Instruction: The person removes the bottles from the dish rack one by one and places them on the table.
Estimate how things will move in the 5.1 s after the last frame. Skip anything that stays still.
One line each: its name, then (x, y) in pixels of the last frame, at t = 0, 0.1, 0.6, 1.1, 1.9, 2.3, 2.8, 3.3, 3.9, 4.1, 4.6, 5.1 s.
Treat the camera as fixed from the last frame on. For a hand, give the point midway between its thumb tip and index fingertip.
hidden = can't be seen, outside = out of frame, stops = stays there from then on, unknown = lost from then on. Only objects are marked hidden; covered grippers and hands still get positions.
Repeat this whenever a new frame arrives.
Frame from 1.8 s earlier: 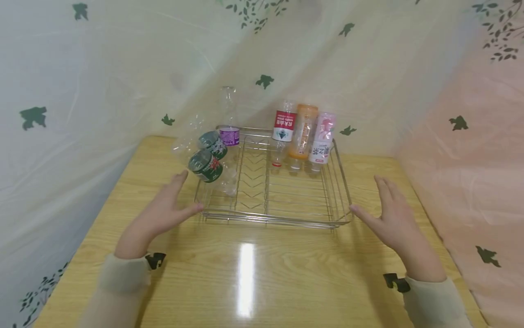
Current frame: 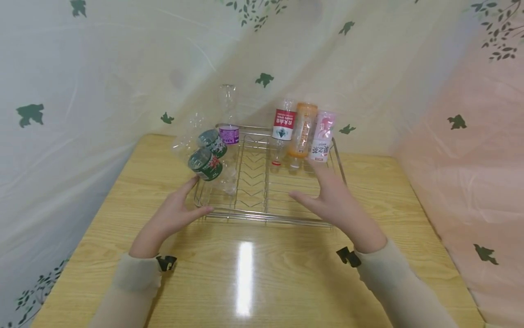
clear plastic bottle with green label: (205, 164) (205, 164) (205, 164) (205, 164) (205, 164) (205, 164) (205, 167) (205, 167) (209, 159) (214, 158) (231, 154) (252, 159)
right hand: (295, 174) (290, 175) (268, 176) (248, 178) (225, 175) (217, 173) (212, 172) (212, 171) (215, 168) (218, 166) (234, 162) (257, 166)

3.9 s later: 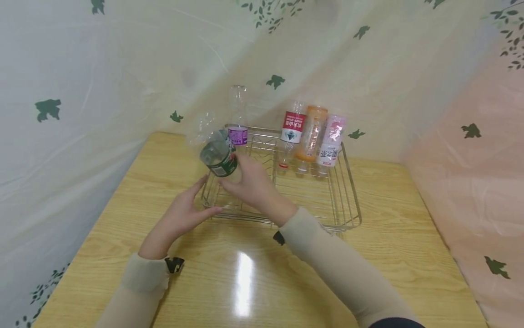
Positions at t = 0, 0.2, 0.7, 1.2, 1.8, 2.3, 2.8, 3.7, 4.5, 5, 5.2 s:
clear plastic bottle with green label: (219, 159) (223, 158) (241, 155) (261, 161) (285, 165) (297, 170) (305, 174) (306, 179) (300, 186) (295, 190) (293, 192)
left hand: (215, 190) (215, 191) (215, 190) (215, 190) (216, 191) (216, 191) (216, 191) (215, 191) (229, 187) (250, 187) (256, 189)
right hand: (224, 168) (227, 167) (244, 163) (266, 168) (290, 172) (305, 176) (313, 179) (316, 185) (311, 191) (306, 194) (305, 196)

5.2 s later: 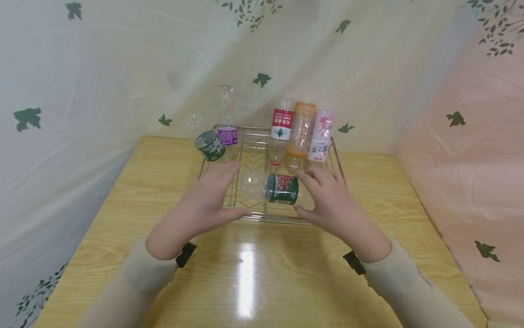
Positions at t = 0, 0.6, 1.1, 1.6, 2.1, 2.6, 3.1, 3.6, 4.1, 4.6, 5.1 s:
clear plastic bottle with green label: (282, 189) (278, 192) (272, 194) (270, 196) (267, 195) (257, 189) (248, 188) (238, 184) (220, 175) (203, 170) (189, 168)
left hand: (246, 188) (263, 192) (266, 196) (264, 196) (261, 197) (250, 192) (243, 192) (234, 190) (216, 182) (200, 177) (184, 176)
right hand: (295, 192) (291, 195) (285, 196) (283, 198) (282, 196) (293, 186) (309, 182) (323, 186) (330, 193) (335, 197) (339, 200)

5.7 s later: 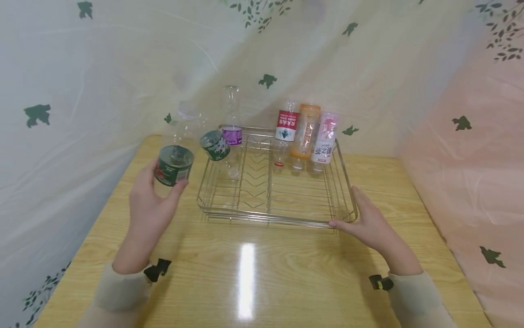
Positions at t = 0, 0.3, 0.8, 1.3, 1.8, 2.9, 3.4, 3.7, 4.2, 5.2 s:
clear plastic bottle with green label: (174, 163) (165, 162) (163, 162) (163, 164) stops
left hand: (175, 169) (168, 166) (166, 166) (166, 167) (166, 171) (168, 175) (161, 161) (159, 154) (155, 145) (173, 141)

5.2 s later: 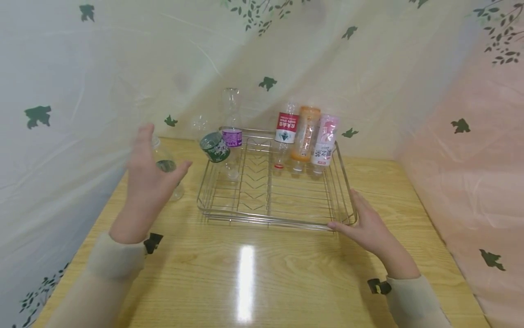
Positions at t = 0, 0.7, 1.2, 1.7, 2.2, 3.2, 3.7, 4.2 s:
left hand: (174, 143) (200, 152) (211, 150) (217, 147) (225, 147) (219, 141) (213, 139) (205, 135)

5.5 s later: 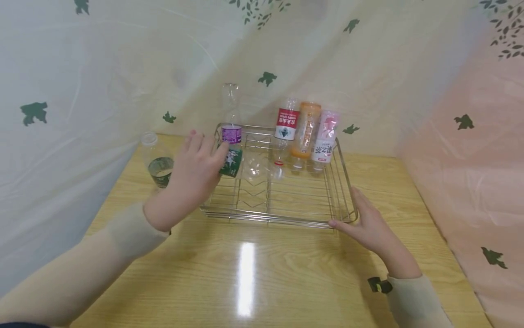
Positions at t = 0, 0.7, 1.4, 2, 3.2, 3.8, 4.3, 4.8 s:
clear plastic bottle with green label: (230, 162) (244, 167) (260, 176) (267, 176) (275, 180) (282, 183) (288, 189) (303, 185)
left hand: (221, 154) (238, 163) (254, 171) (260, 172) (268, 176) (277, 183) (283, 190) (275, 187)

